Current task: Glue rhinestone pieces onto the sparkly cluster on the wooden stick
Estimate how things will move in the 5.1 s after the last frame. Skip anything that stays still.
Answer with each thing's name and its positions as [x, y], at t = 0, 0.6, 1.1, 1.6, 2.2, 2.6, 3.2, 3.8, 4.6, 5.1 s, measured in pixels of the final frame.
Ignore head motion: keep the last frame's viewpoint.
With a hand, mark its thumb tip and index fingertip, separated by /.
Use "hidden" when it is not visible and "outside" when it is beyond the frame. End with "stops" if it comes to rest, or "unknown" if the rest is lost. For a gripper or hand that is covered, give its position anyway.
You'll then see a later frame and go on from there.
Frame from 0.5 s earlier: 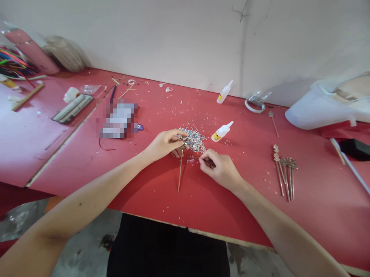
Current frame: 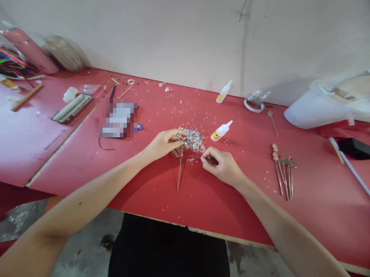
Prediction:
gold hair stick with ornamental head: [180, 166] [180, 167] [180, 167] [184, 173] [185, 177] stops
left hand: [183, 143]/[188, 137] [183, 143]/[188, 138] [183, 143]/[188, 138] [187, 149]/[193, 143] [189, 155]/[196, 147] stops

